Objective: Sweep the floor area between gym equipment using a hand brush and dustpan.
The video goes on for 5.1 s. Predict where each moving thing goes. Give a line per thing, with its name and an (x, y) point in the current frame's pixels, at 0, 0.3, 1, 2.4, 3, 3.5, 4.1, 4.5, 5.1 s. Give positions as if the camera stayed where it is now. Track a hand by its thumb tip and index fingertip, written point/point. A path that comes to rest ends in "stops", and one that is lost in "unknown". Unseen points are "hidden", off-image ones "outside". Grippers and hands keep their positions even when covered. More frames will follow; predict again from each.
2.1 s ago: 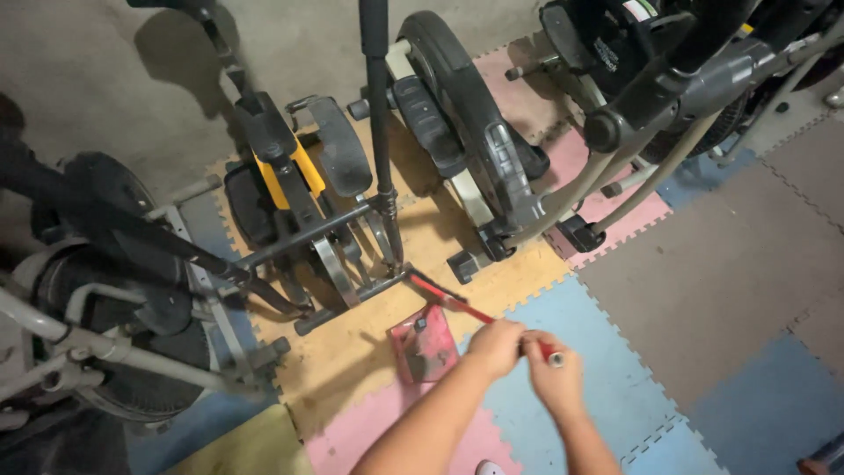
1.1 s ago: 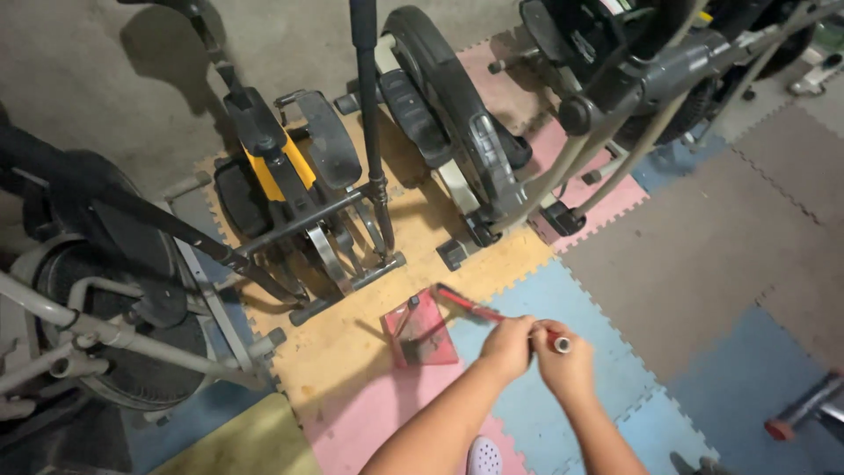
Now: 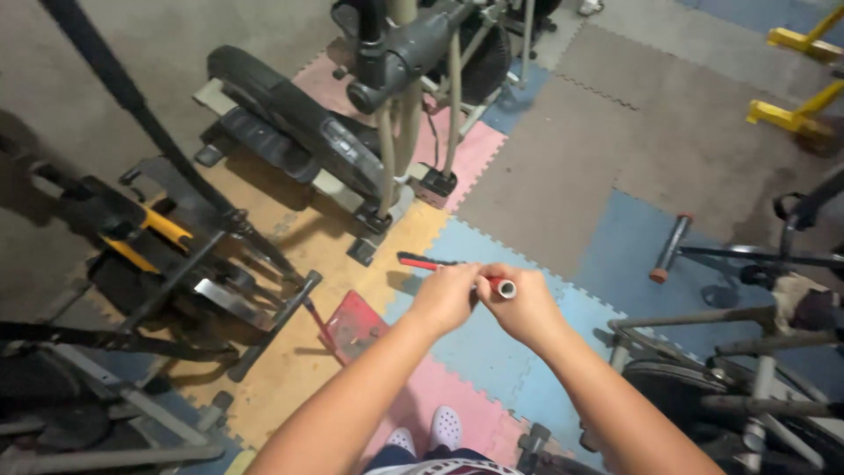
red long-handled broom: (442, 267) (462, 257) (396, 249) (373, 282) (341, 296) (325, 305) (335, 277) (333, 313) (378, 276)
red long-handled dustpan: (352, 329) (352, 329) (352, 329) (335, 303) (310, 338) (291, 349) (294, 341) (298, 337) (329, 323)
left hand: (473, 291)/(481, 280) (489, 280)/(494, 277) (406, 279)/(418, 269) (353, 314)/(353, 305) (296, 333)/(295, 326) (280, 339)/(281, 330) (288, 334)/(287, 325) (311, 332)/(314, 323) (331, 328)/(335, 324)
right hand: (478, 282)/(478, 279) (492, 279)/(493, 277) (393, 273)/(400, 270) (375, 302)/(380, 296) (364, 296)/(363, 293) (325, 337)/(320, 335) (343, 290)/(345, 290) (343, 341)/(337, 334) (384, 290)/(386, 289)

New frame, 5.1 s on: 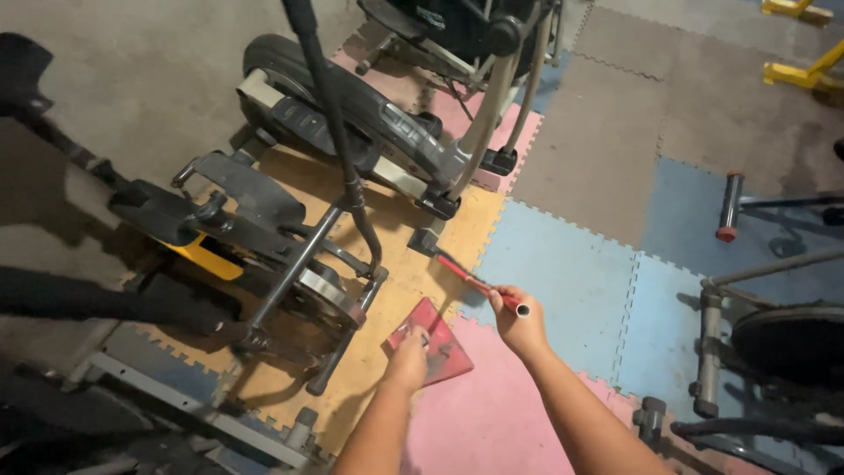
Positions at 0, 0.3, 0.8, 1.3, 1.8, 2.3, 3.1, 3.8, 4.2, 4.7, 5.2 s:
red long-handled broom: (477, 284) (473, 343) (521, 383) (611, 358) (704, 327) (759, 274) (697, 220) (704, 313) outside outside outside
red long-handled dustpan: (430, 343) (438, 349) (450, 365) (536, 353) (601, 330) (632, 282) (617, 252) (618, 308) (641, 450) outside outside
left hand: (423, 348)/(426, 344) (441, 361)/(440, 351) (421, 390)/(426, 375) (501, 348)/(507, 336) (578, 306)/(583, 296) (602, 264)/(610, 255) (596, 225)/(608, 224) (617, 275)/(628, 277) (664, 415)/(686, 424) outside outside
right hand: (490, 297)/(487, 296) (489, 363)/(486, 363) (582, 435)/(574, 426) (656, 414)/(653, 404) (751, 350)/(742, 344) (792, 311)/(781, 305) (697, 245)/(700, 241) (730, 347)/(733, 353) outside outside outside

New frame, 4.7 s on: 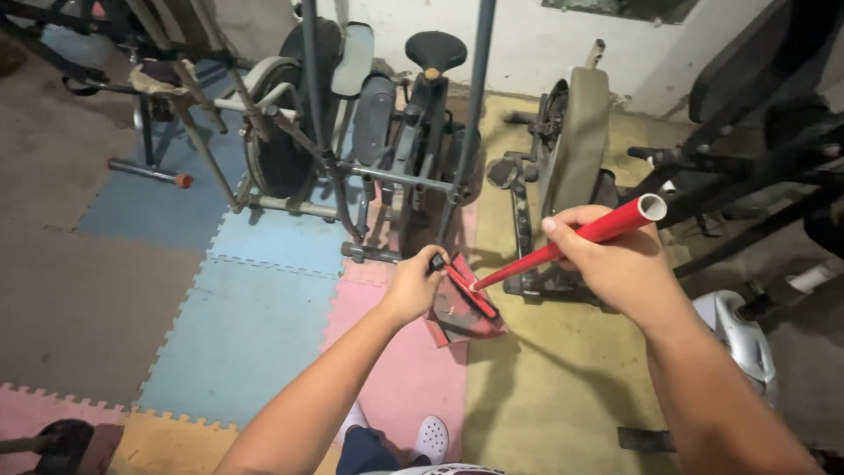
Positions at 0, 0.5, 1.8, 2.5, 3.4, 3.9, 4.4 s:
red long-handled broom: (508, 272) (540, 232) (539, 78) (544, 49) (549, 29) (569, 22) (568, 14)
red long-handled dustpan: (460, 306) (492, 276) (478, 147) (493, 128) (516, 102) (530, 83) (525, 75)
left hand: (445, 275)/(448, 261) (495, 235)/(498, 223) (512, 130)/(517, 125) (512, 107)/(516, 98) (496, 105)/(494, 98) (501, 93)/(499, 87) (503, 86)/(501, 81)
right hand: (550, 230)/(552, 227) (589, 193)/(590, 194) (561, 50)/(559, 54) (552, 26)/(552, 31) (553, 13)/(552, 17) (582, 12)/(581, 16) (579, 12)/(581, 13)

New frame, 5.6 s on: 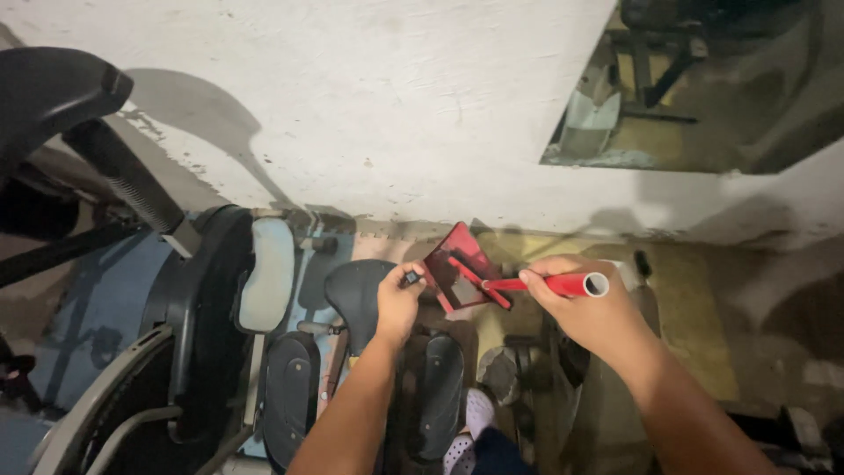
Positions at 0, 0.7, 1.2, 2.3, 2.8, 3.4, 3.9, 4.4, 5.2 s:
red long-handled broom: (506, 285) (456, 194) (432, 170) (411, 157) (426, 163) (480, 181) (480, 193) (469, 192) (490, 171)
red long-handled dustpan: (460, 269) (423, 221) (403, 215) (363, 205) (379, 206) (400, 215) (398, 218) (407, 216) (414, 208)
left hand: (427, 284)/(426, 275) (390, 231)/(389, 223) (368, 212)/(371, 206) (333, 200)/(335, 194) (366, 195)/(371, 190) (407, 200)/(407, 194) (432, 208)/(423, 205) (401, 199)/(392, 192) (430, 160)/(423, 162)
right hand: (525, 279)/(530, 280) (472, 191)/(473, 188) (447, 169)/(449, 166) (425, 160)/(426, 157) (445, 166)/(445, 162) (498, 194)/(494, 188) (500, 185)/(497, 185) (477, 197)/(474, 196) (512, 166)/(509, 164)

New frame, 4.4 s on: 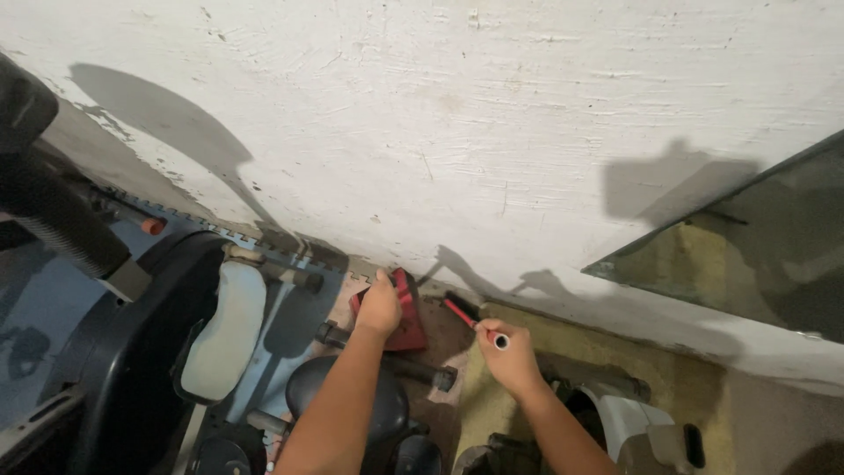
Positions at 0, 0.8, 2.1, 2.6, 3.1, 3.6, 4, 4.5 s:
red long-handled broom: (473, 323) (506, 322) (462, 294) (462, 306) (472, 297) (472, 307) (454, 323) (455, 314)
red long-handled dustpan: (394, 314) (403, 323) (428, 317) (435, 326) (437, 321) (435, 335) (428, 334) (423, 325)
left hand: (391, 293)/(383, 279) (434, 268)/(425, 266) (423, 308)/(411, 305) (422, 305)/(407, 284) (421, 309)/(407, 291) (417, 311)/(404, 302) (420, 315)/(411, 309) (422, 321)/(410, 313)
right hand: (483, 333)/(478, 330) (535, 325)/(532, 319) (474, 297)/(471, 291) (472, 310)/(472, 304) (484, 310)/(483, 304) (484, 305)/(483, 300) (474, 340)/(468, 336) (462, 322)/(462, 321)

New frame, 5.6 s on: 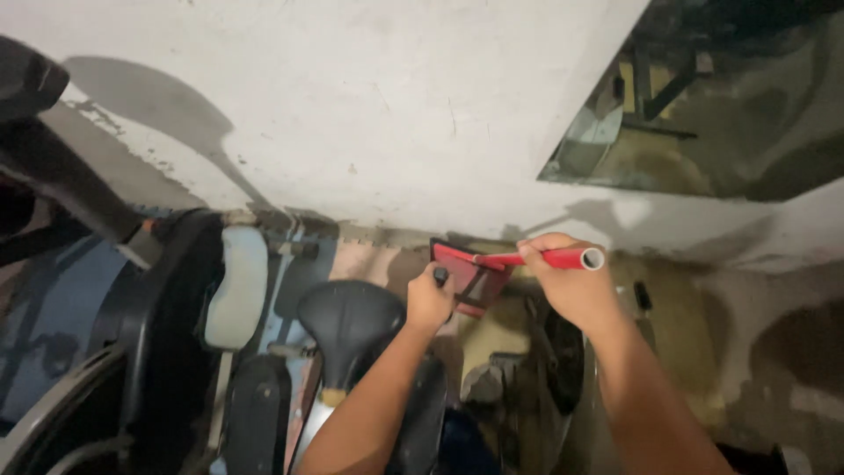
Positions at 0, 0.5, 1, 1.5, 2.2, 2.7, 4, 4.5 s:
red long-handled broom: (502, 260) (513, 334) (547, 418) outside outside outside outside hidden
red long-handled dustpan: (468, 280) (482, 331) (488, 365) (486, 455) outside outside outside outside
left hand: (449, 280)/(445, 276) (472, 322)/(468, 315) (493, 374)/(490, 361) (474, 465)/(473, 449) outside outside outside outside
right hand: (520, 256)/(521, 256) (531, 334)/(532, 334) (571, 414)/(570, 420) outside outside outside outside unknown

